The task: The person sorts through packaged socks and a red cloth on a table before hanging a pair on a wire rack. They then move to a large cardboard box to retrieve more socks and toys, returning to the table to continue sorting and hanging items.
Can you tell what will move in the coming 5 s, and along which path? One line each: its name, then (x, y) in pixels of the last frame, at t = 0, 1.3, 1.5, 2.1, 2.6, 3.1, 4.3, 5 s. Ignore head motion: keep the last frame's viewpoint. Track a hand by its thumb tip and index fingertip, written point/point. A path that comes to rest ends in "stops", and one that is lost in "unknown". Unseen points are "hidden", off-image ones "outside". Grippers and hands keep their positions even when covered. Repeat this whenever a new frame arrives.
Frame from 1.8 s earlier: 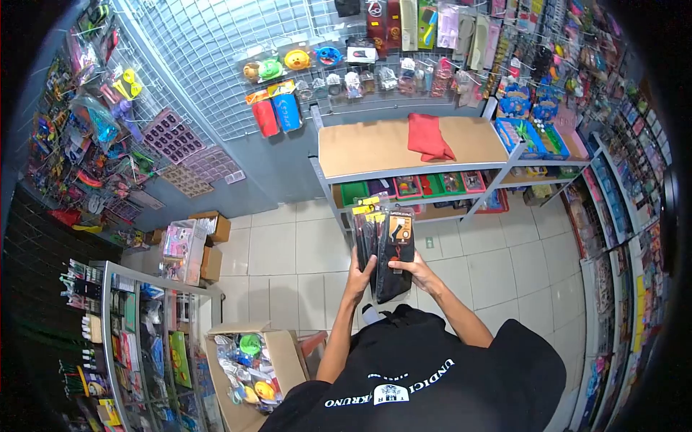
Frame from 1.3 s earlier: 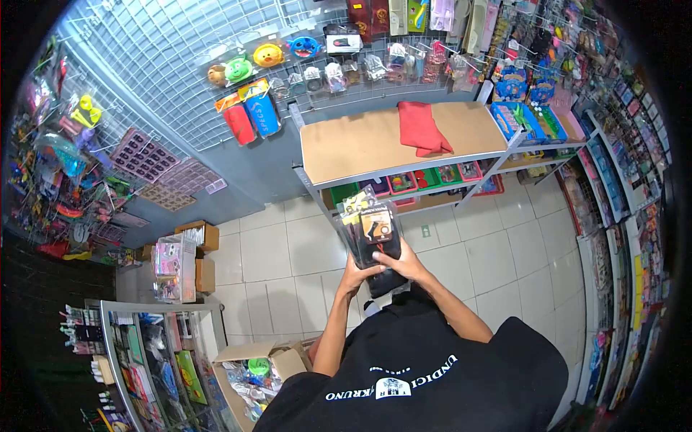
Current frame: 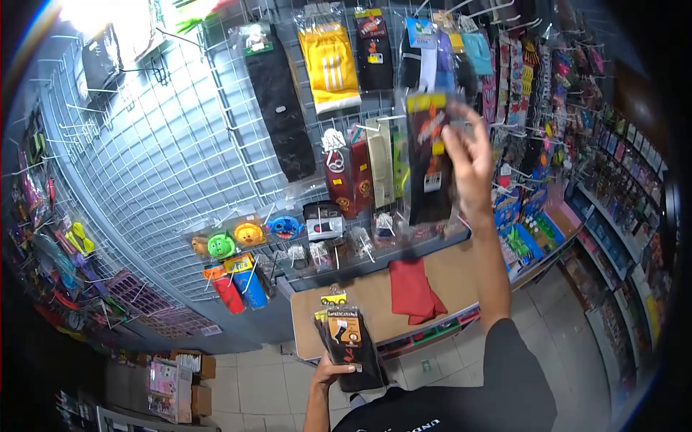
black sock pack with orange label: (351, 348) (342, 336) (342, 321) (354, 333) (365, 336) (356, 344) (320, 342) (323, 346)
black sock pack with red and yellow label: (429, 160) (379, 59) (353, 91) hidden hidden hidden hidden hidden
black sock pack with red and yellow label: hidden hidden hidden hidden (387, 307) (378, 315) (386, 48) (384, 50)
black sock pack with red and yellow label: hidden hidden hidden hidden (378, 305) (374, 321) (340, 320) (345, 325)
left hand: (352, 370)/(349, 342) (347, 355)/(336, 330) (347, 341)/(331, 317) (355, 353)/(366, 340) (358, 345)/(370, 341) (351, 348)/(370, 336) (317, 345)/(328, 329) (320, 350)/(330, 341)
right hand: (447, 131)/(452, 108) (381, 24)/(407, 8) (369, 79)/(379, 63) (365, 304)/(356, 308) (385, 293)/(381, 294) (384, 290)/(366, 293) (387, 15)/(387, 3) (376, 18)/(399, 11)

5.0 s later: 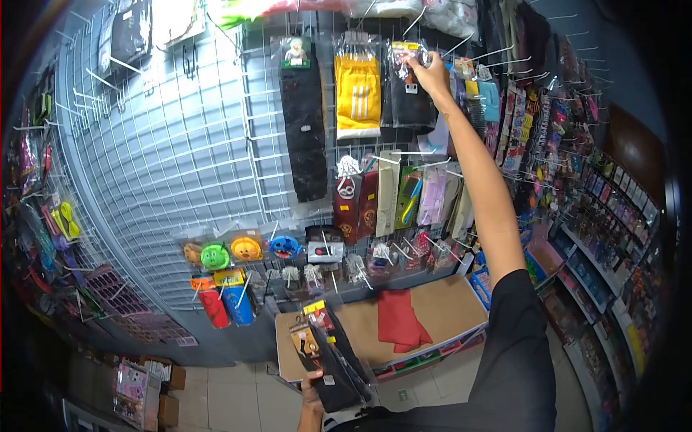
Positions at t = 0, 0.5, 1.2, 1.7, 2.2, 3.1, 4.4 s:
black sock pack with orange label: (319, 367) (315, 351) (333, 345) (333, 348) (323, 353) (320, 350) (380, 282)
black sock pack with red and yellow label: (410, 89) (389, 126) (389, 126) hidden hidden hidden hidden
black sock pack with red and yellow label: (339, 348) (332, 321) (363, 275) (426, 117) (411, 78) (387, 144) (387, 144)
left hand: (315, 371)/(325, 363) (311, 356)/(324, 331) (330, 353)/(343, 344) (327, 353)/(336, 343) (320, 359)/(328, 346) (315, 357)/(322, 351) (319, 329)/(320, 317)
right hand: (408, 57)/(427, 53) (346, 275)/(350, 260) (377, 262)/(374, 254) (453, 100)/(452, 84) (432, 60)/(434, 50) (408, 87)/(417, 80) (390, 245)/(395, 235)

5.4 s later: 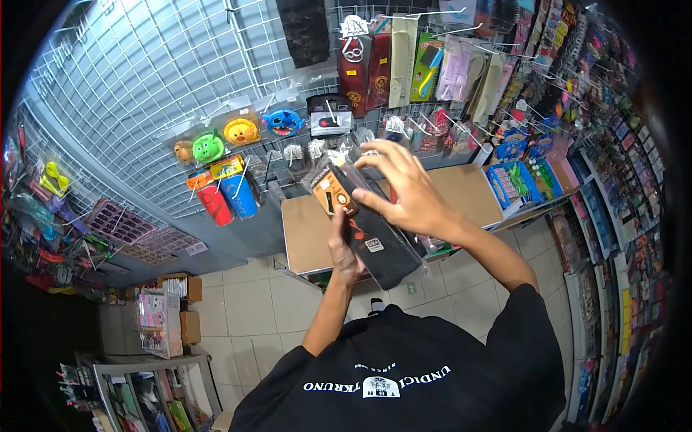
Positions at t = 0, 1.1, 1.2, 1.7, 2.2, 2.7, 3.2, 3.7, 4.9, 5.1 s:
black sock pack with orange label: (365, 227) (347, 233) (343, 233) (338, 241) (343, 242) (359, 206) outside outside outside outside
black sock pack with red and yellow label: (362, 200) outside outside outside outside outside outside hidden hidden hidden
left hand: (331, 207)/(356, 195) (331, 219)/(337, 210) (325, 220)/(334, 215) (321, 230)/(322, 220) (328, 230)/(318, 218) (350, 196)/(333, 173) (319, 237)/(321, 226) (317, 252)/(316, 242) (330, 267)/(333, 268) (337, 291)/(331, 290)

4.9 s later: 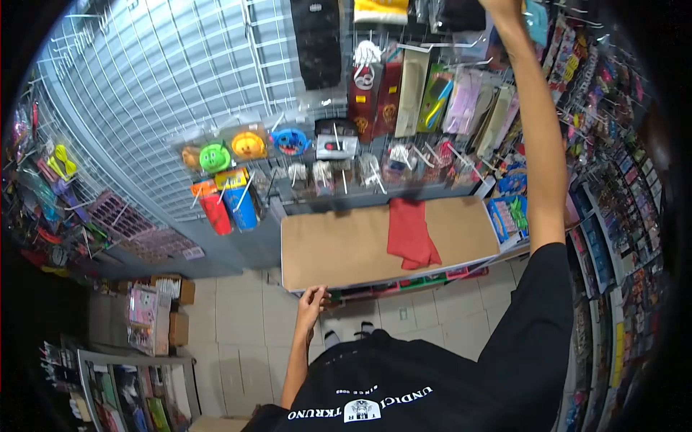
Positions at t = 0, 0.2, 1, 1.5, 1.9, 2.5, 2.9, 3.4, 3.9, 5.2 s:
red cloth: (411, 234) (411, 234) (381, 257) (333, 311) (268, 298) (267, 297) (268, 295) (279, 284) stops
left hand: (322, 288)/(326, 289) (327, 312)/(321, 310) (355, 292)/(337, 281) (336, 315)/(320, 303) outside (387, 431)/(388, 430) outside outside outside outside
right hand: outside (433, 98)/(443, 72) (392, 253)/(389, 250) (346, 296)/(336, 290) (270, 268)/(261, 263) (261, 285)/(258, 271) (261, 287)/(260, 273) (234, 419)/(228, 418) outside outside

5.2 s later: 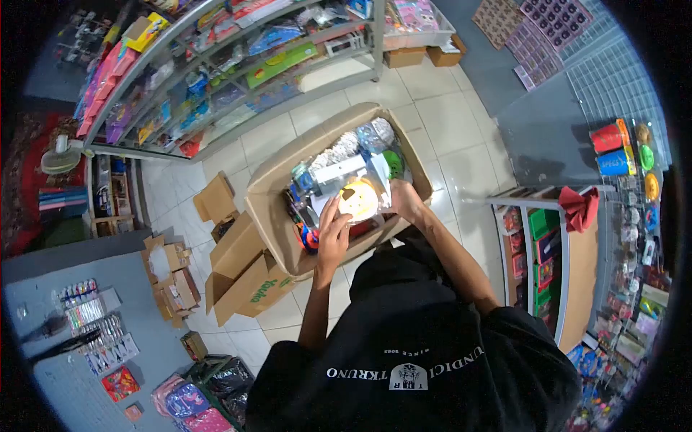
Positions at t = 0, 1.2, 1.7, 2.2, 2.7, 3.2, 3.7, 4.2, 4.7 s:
red cloth: (578, 207) (578, 207) (578, 207) (584, 204) (599, 191) (597, 186) (604, 181) (602, 194) (623, 208)
bunch of bagged yellow round pouches: (356, 195) (516, 209) (560, 236) (577, 183) (593, 167) (593, 154) (589, 143) (599, 149) (592, 176)
left hand: (346, 222)/(348, 218) (504, 199)/(500, 187) (565, 241)/(562, 214) (582, 177)/(587, 188) (600, 166)/(598, 174) (595, 157)/(600, 169) (593, 151)/(597, 159) (605, 148)/(608, 152) (598, 160)/(597, 162)
right hand: (389, 178)/(374, 181) (536, 208)/(531, 191) (574, 230)/(573, 232) (595, 210)/(609, 219) (613, 195)/(619, 189) (608, 204)/(612, 191) (605, 201)/(611, 184) (608, 213)/(610, 218) (617, 199)/(618, 198)

